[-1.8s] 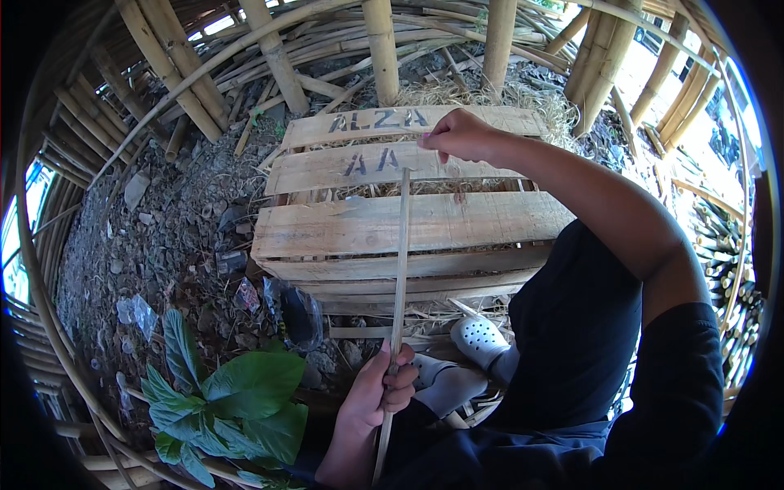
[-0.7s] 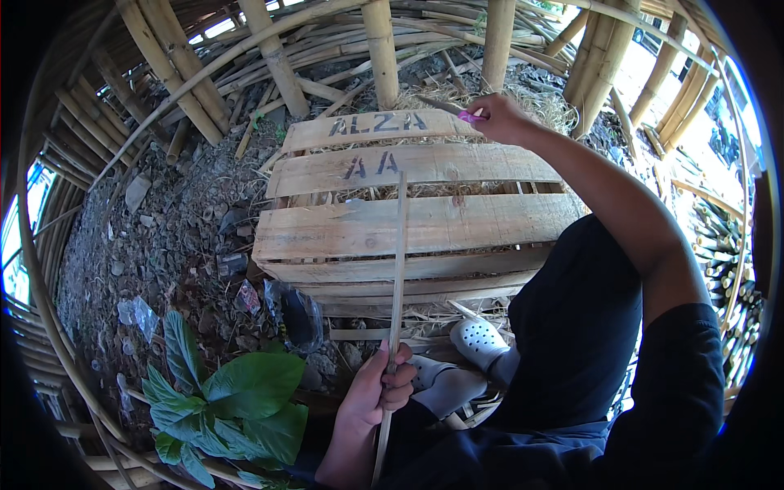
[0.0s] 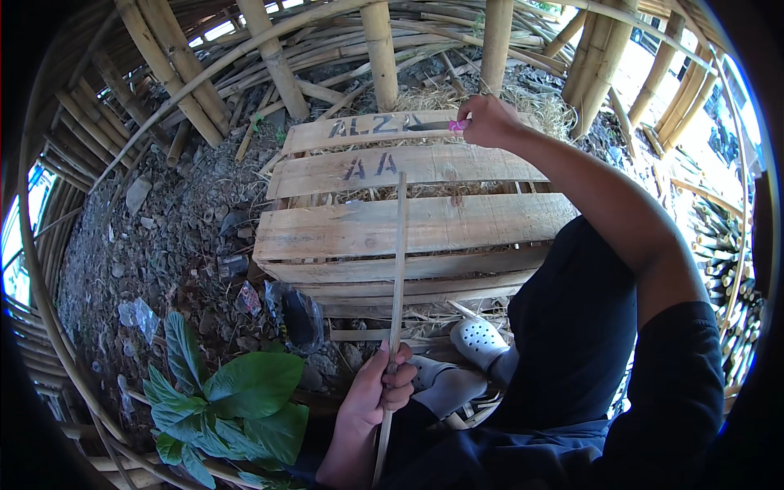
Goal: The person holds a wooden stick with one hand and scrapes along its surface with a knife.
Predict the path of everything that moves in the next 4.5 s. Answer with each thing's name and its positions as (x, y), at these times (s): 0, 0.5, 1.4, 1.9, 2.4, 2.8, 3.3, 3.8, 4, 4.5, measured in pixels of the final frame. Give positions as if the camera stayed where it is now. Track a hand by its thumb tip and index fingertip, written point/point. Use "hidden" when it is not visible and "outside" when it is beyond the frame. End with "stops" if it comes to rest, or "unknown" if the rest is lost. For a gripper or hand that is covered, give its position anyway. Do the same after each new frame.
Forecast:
long flat wooden stick: (397, 314) (400, 313) (393, 311) (375, 316) (374, 329) (382, 333) (386, 332) (393, 337) stops
pink-handled knife: (448, 125) (462, 106) (392, 156) (367, 293) (373, 283) (385, 246) (382, 288) (406, 212) (394, 252) (407, 201)
left hand: (383, 342)/(398, 365) (387, 340)/(399, 362) (380, 339)/(391, 357) (363, 345)/(371, 358) (367, 346)/(371, 360) (374, 353)/(380, 368) (373, 355)/(384, 371) (378, 357)/(390, 375) stops
right hand: (468, 129)/(468, 127) (478, 121)/(477, 117) (405, 162)/(415, 162) (399, 284)/(424, 278) (393, 263)/(427, 267) (404, 241)/(429, 248) (401, 261)/(428, 263) (417, 214)/(438, 217) (410, 238)/(436, 240) (421, 198)/(443, 205)

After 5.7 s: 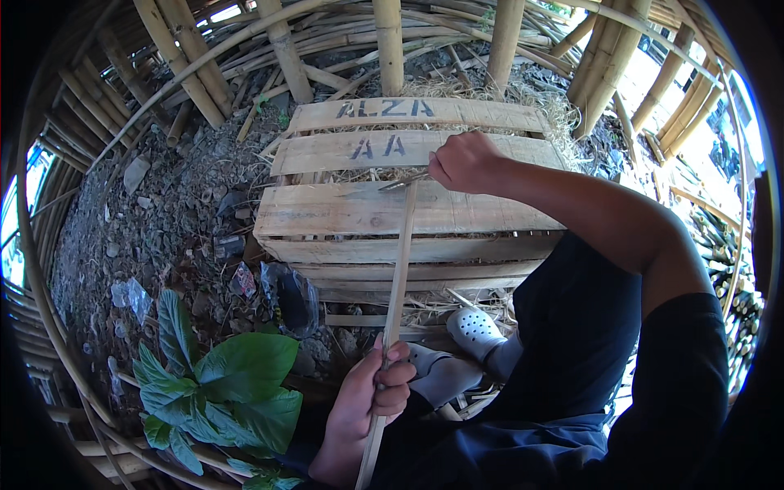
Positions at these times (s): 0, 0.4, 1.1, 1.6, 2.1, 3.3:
long flat wooden stick: (393, 320) (367, 310) (366, 313) (365, 315) hidden hidden
pink-handled knife: (414, 180) (426, 177) (376, 252) (369, 257) (371, 277) (390, 199)
left hand: (375, 340)/(388, 361) (354, 339)/(366, 357) stops
right hand: (427, 169)/(453, 179) (443, 168)/(463, 174) (385, 260)/(412, 244) (379, 256)/(407, 237) (381, 260)/(409, 245) (395, 213)/(426, 208)

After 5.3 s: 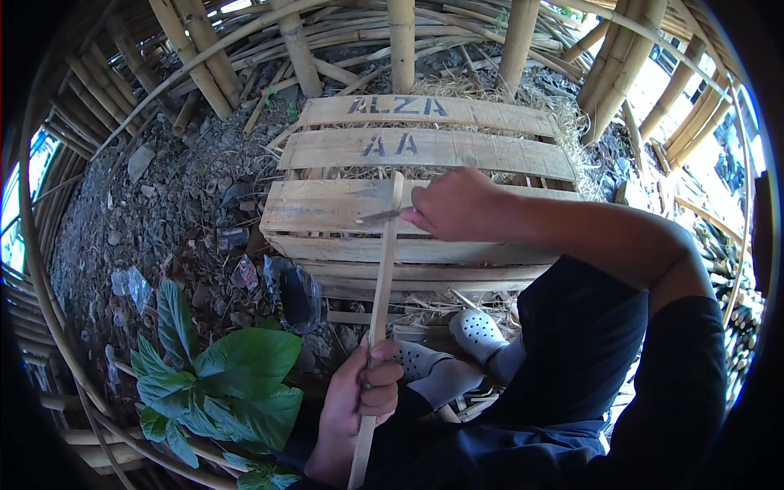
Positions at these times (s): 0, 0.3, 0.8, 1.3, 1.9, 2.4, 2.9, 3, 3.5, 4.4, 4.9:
long flat wooden stick: (380, 317) (380, 317) (372, 314) (363, 310) (367, 311) (370, 315) (364, 318) (363, 318) (366, 317) (369, 315) (375, 319)
pink-handled knife: (398, 212) (400, 197) (392, 218) (433, 184) (377, 280) (378, 234) (369, 278) (369, 278) (378, 229) (373, 275) (371, 312)
right hand: (400, 250)/(427, 238) (408, 220)/(434, 212) (412, 208)/(437, 200) (441, 184)/(459, 183) (400, 266)/(418, 252) (393, 258)/(410, 244) (389, 274)/(402, 259) (394, 274)/(405, 259) (393, 240)/(414, 228) (381, 262)/(412, 251) (385, 304)/(410, 284)

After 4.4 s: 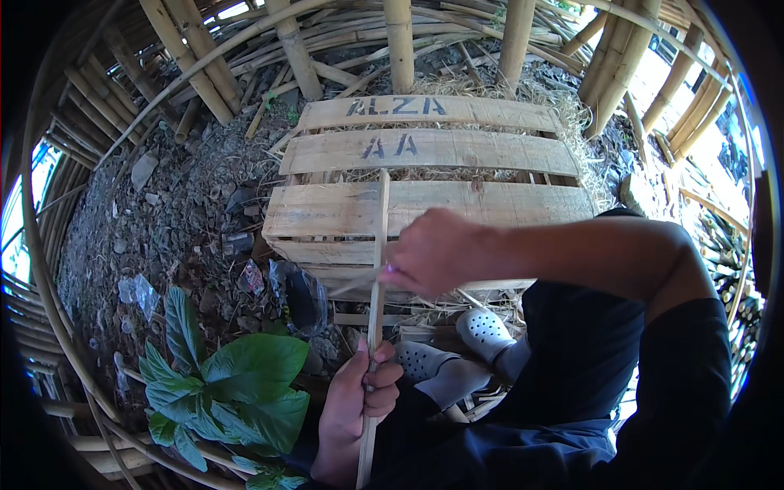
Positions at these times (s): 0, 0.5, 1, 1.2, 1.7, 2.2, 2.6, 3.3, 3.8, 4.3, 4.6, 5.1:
long flat wooden stick: (375, 316) (380, 320) (377, 317) (379, 315) (380, 316) (381, 317) (382, 318) (383, 318) (382, 318) (384, 318) (385, 319) (345, 306)
pink-handled knife: (377, 276) (376, 313) (378, 277) (382, 257) (384, 244) (381, 303) (390, 244) (400, 198) (383, 291) (397, 215) (408, 180) (404, 195)
right hand: (385, 262)/(417, 250) (390, 304)/(416, 283) (393, 288)/(424, 274) (398, 262)/(429, 256) (395, 244)/(426, 240) (400, 288)/(420, 271) (405, 251)/(429, 238) (412, 219)/(437, 213) (403, 291)/(427, 275) (411, 220)/(437, 217) (420, 181)/(447, 180) (421, 185)/(426, 184)

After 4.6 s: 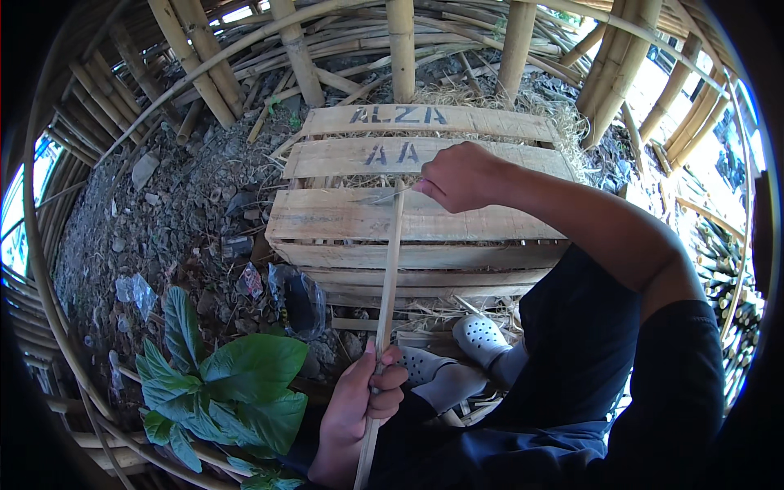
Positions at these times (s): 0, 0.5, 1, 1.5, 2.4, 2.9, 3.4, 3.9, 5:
long flat wooden stick: (385, 321) (346, 308) (348, 307) (350, 307) (325, 306) (328, 305) (346, 308) (353, 308) (365, 304)
pink-handled knife: (409, 187) (405, 201) (413, 220) (416, 211) (424, 182) (399, 173) (400, 139) (405, 133) (424, 113)
left hand: (370, 345)/(384, 364) (331, 341)/(346, 360) (334, 338)/(349, 357) (337, 338)/(351, 356) (321, 334)/(332, 347) (322, 334)/(333, 347) (334, 333)/(345, 349) (341, 333)/(350, 349) (354, 334)/(362, 349)
right hand: (421, 188)/(447, 188) (422, 192)/(427, 191) (428, 217)/(431, 212) (437, 203)/(440, 198) (452, 193)/(452, 187) (415, 178)/(424, 178) (413, 154)/(417, 148) (440, 153)/(420, 135) (442, 128)/(433, 106)

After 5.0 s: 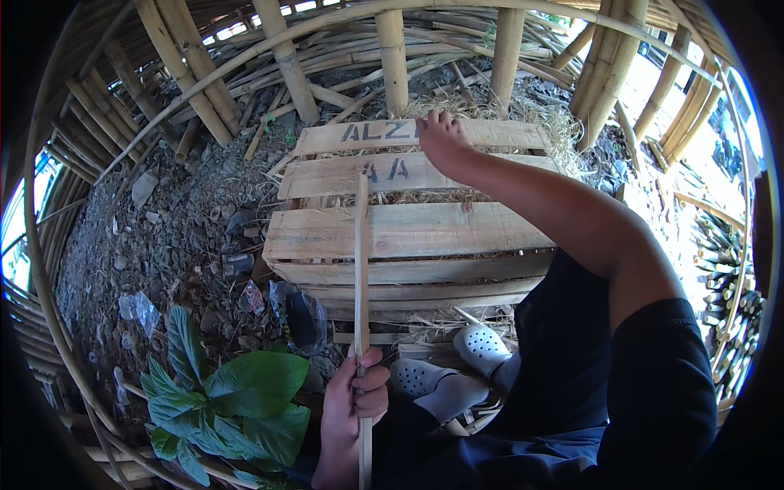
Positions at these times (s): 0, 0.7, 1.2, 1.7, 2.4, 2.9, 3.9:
long flat wooden stick: (361, 321) (354, 324) (354, 323) (364, 327) (374, 334) (393, 337) (383, 337)
pink-handled knife: (415, 127) (379, 158) (403, 157) (394, 232) (375, 338) (384, 322) (381, 347)
left hand: (352, 351)/(360, 365) (347, 348)/(356, 360) (347, 345)/(356, 358) (354, 348)/(362, 360) (363, 356)/(373, 368) (379, 362)/(395, 380) (371, 360)/(389, 377)
right hand: (433, 141)/(423, 120) (397, 167)/(386, 156) (412, 160)/(420, 159) (419, 245)/(412, 228) (392, 324)/(427, 330) (394, 315)/(429, 318) (399, 318)/(435, 323)

